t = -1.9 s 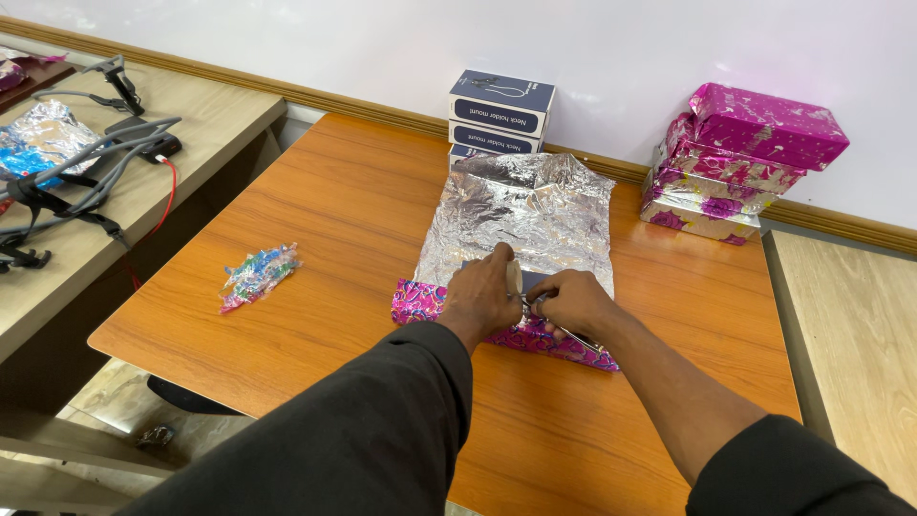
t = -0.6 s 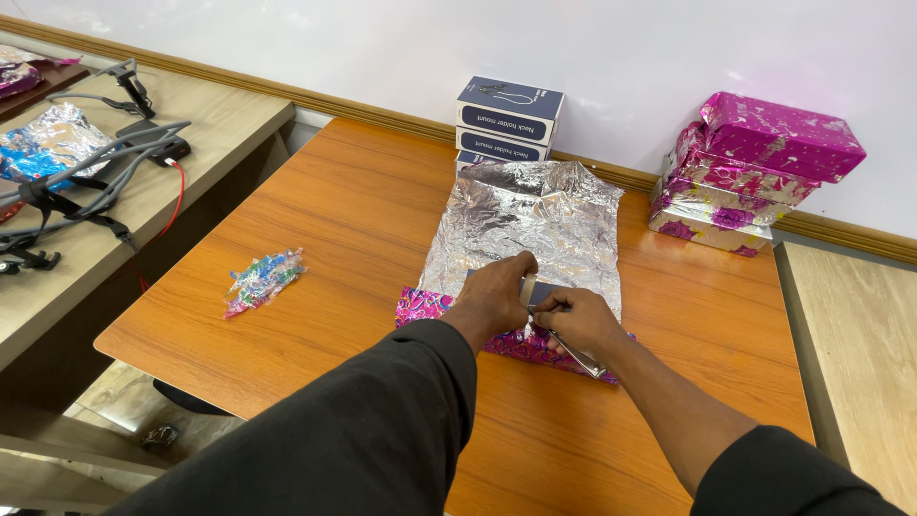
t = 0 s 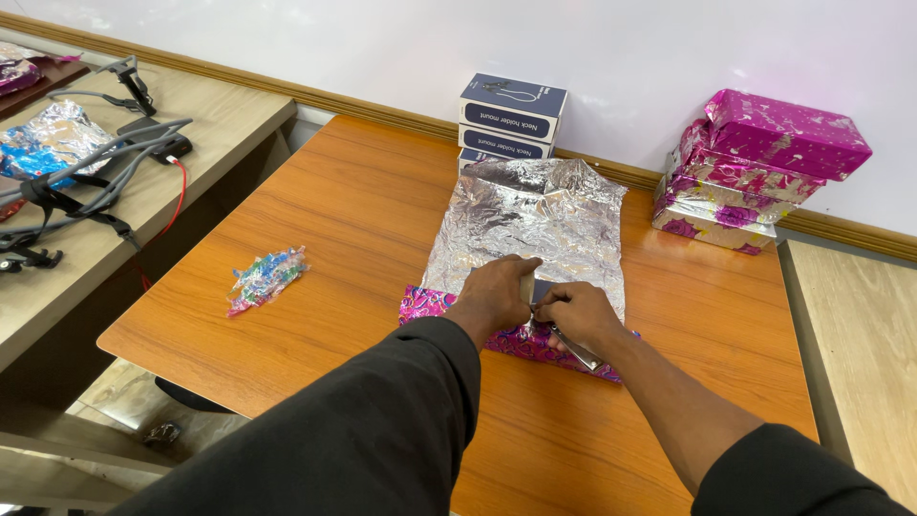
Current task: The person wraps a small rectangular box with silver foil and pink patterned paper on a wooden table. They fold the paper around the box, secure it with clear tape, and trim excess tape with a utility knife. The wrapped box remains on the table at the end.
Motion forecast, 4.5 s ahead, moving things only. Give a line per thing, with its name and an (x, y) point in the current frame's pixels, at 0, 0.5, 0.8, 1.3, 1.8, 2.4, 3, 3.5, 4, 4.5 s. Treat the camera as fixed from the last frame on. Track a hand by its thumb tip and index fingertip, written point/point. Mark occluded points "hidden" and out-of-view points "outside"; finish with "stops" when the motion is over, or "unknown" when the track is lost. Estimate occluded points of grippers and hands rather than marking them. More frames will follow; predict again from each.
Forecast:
left hand: (530, 310)/(537, 265) (526, 312)/(519, 274) stops

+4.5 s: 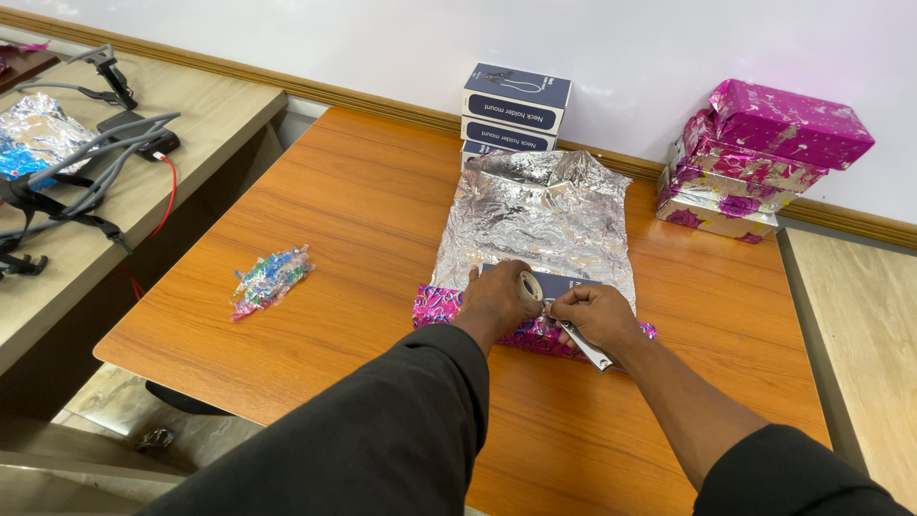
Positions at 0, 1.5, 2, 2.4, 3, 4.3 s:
roll of clear tape: (530, 287) (531, 283) (520, 282) (518, 277) (515, 282) (496, 297)
metal nail clipper: (583, 343) (553, 305) (548, 301) (545, 300) (587, 312) (516, 372)
left hand: (540, 311)/(527, 273) (540, 305)/(527, 271) (533, 300)/(520, 271) (531, 295)/(515, 268) (522, 304)/(516, 275) (508, 271)/(494, 291)
right hand: (550, 309)/(553, 316) (553, 320)/(542, 307) (543, 321)/(542, 302) (542, 325)/(539, 303) (573, 314)/(582, 301) (496, 319)/(502, 307)

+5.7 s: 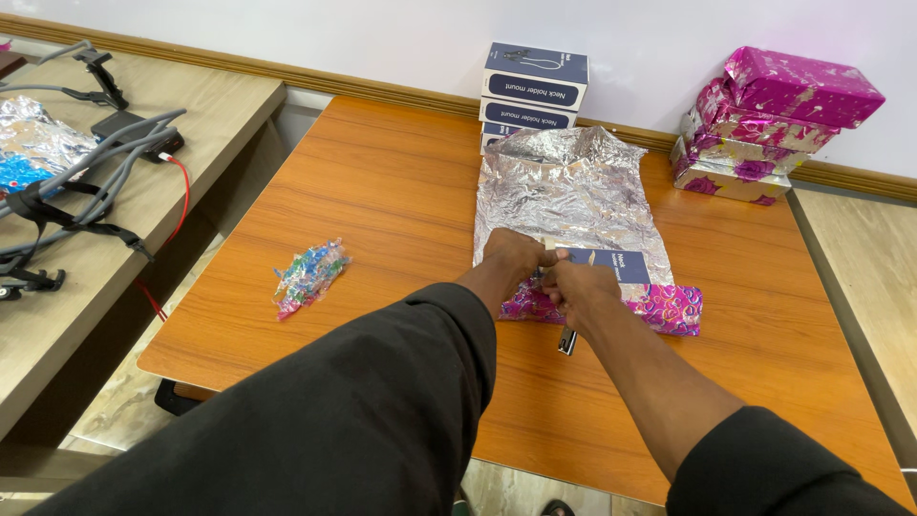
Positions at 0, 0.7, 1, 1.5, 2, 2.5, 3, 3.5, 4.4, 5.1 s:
roll of clear tape: (546, 252) (549, 253) (551, 252) (556, 252) (552, 244) (546, 258) (546, 264) stops
metal nail clipper: (570, 334) (574, 337) (589, 340) (607, 312) (604, 307) (611, 309) (619, 312) hidden hidden hidden
small navy box: (586, 265) (586, 265) (586, 265) (586, 265) (586, 265) (588, 272) (583, 283) stops
left hand: (564, 251)/(536, 255) (564, 254)/(542, 257) (563, 252)/(545, 255) (563, 255)/(542, 257) (561, 258)/(539, 257) (552, 286)/(527, 253) (555, 307)/(530, 252) (551, 303)/(534, 256) (556, 305)/(535, 258) (551, 288)/(534, 258)
right hand: (546, 276)/(552, 279) (542, 280)/(550, 281) (547, 285)/(563, 289) (564, 262)/(572, 261) (563, 255)/(548, 240) (550, 264)/(545, 249) (546, 268)/(540, 259) (548, 273)/(545, 261) (546, 276)/(545, 263) (544, 264)/(548, 249)

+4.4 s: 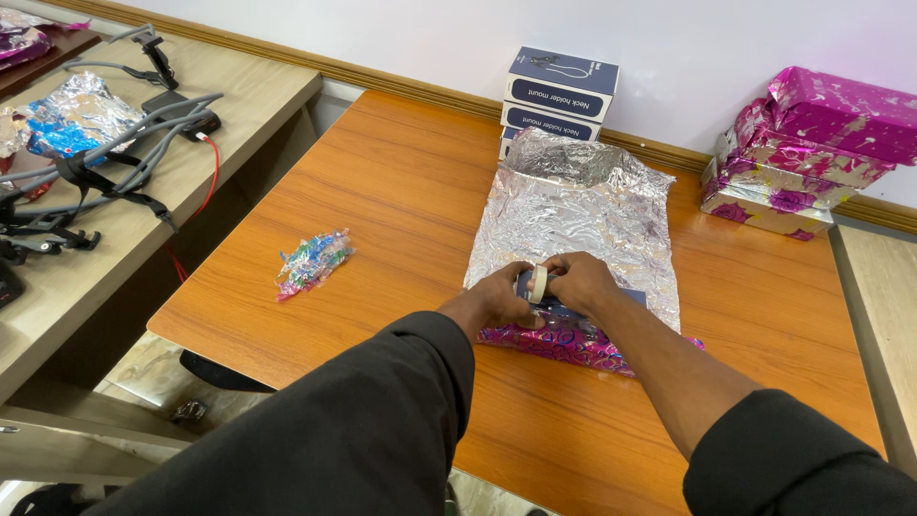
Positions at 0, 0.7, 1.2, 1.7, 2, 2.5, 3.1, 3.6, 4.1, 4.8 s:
roll of clear tape: (537, 284) (537, 278) (531, 279) (531, 288) (529, 291) (524, 291) stops
metal nail clipper: hidden hidden hidden (597, 344) (588, 351) (575, 351) (566, 347) (564, 345) (563, 350) (571, 351)
left hand: (543, 320)/(532, 269) (540, 302)/(530, 269) (532, 303)/(526, 272) (534, 319)/(502, 265) (533, 325)/(523, 251) (521, 313)/(538, 265) (529, 306)/(525, 259) (520, 296)/(518, 269) (520, 308)/(515, 274) (519, 309)/(515, 273)
right hand: (539, 289)/(541, 276) (536, 276)/(544, 261) (553, 278)/(551, 268) (572, 313)/(564, 287) (556, 333)/(551, 301) (542, 320)/(533, 318) (532, 316)/(528, 315) (534, 312)/(531, 312) (535, 311)/(531, 311) (536, 319)/(532, 319)

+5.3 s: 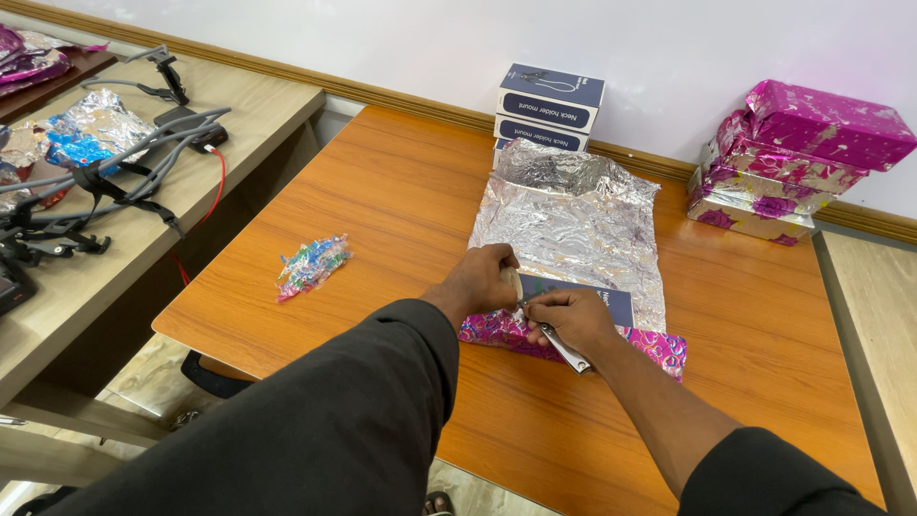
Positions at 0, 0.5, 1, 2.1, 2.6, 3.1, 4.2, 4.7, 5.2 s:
roll of clear tape: (514, 284) (515, 284) (514, 284) (514, 277) (512, 271) (511, 270) (511, 286) (562, 267) (592, 287)
metal nail clipper: (560, 345) (561, 343) (571, 344) (563, 344) (568, 346) (603, 349) (528, 318) (588, 370) (611, 374)
left hand: (513, 306)/(512, 270) (514, 305)/(513, 269) (512, 312)/(507, 272) (516, 305)/(515, 271) (516, 303)/(514, 271) (515, 298)/(510, 268) (515, 285)/(507, 274) (569, 293)/(562, 281) (605, 280)/(600, 282)
right hand: (530, 308)/(526, 312) (531, 307)/(527, 309) (540, 311)/(534, 309) (531, 305)/(528, 309) (539, 288)/(539, 294) (521, 320)/(517, 315) (522, 324)/(520, 299) (585, 295)/(579, 299) (603, 306)/(606, 297)

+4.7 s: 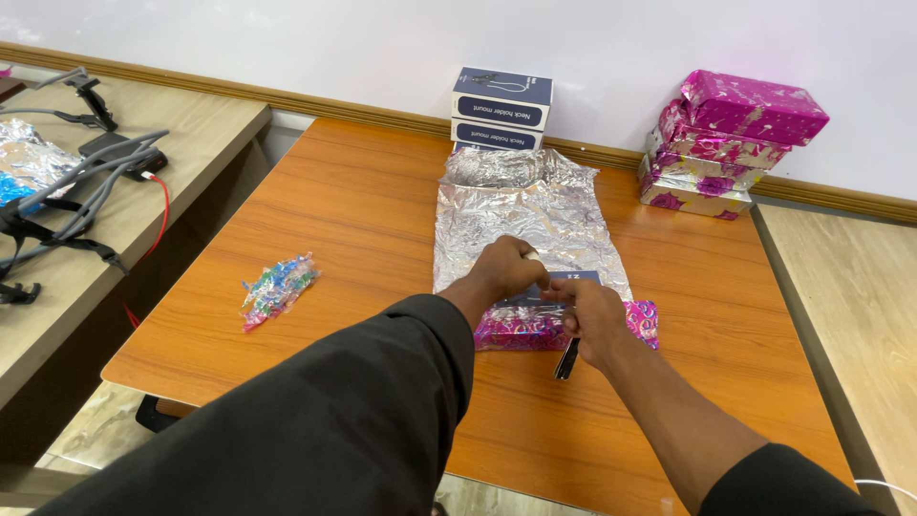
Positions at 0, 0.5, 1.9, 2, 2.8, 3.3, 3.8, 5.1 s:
roll of clear tape: (533, 259) (563, 276) (582, 267) (584, 267) (594, 274) (594, 275) (592, 273) (589, 284)
metal nail clipper: (569, 354) (590, 355) (606, 369) (607, 369) (618, 367) (620, 374) (635, 372) (656, 331)
left hand: (543, 283)/(535, 272) (574, 267)/(569, 271) (598, 270)/(576, 279) (599, 267)/(581, 288) (609, 279)/(590, 286) (609, 278)/(590, 289) (607, 275)/(589, 282) (602, 328)/(575, 272)
right hand: (559, 284)/(552, 289) (576, 292)/(577, 283) (596, 304)/(607, 306) (595, 304)/(606, 307) (595, 304)/(603, 303) (592, 306)/(603, 310) (592, 304)/(605, 311) (595, 289)/(584, 281)

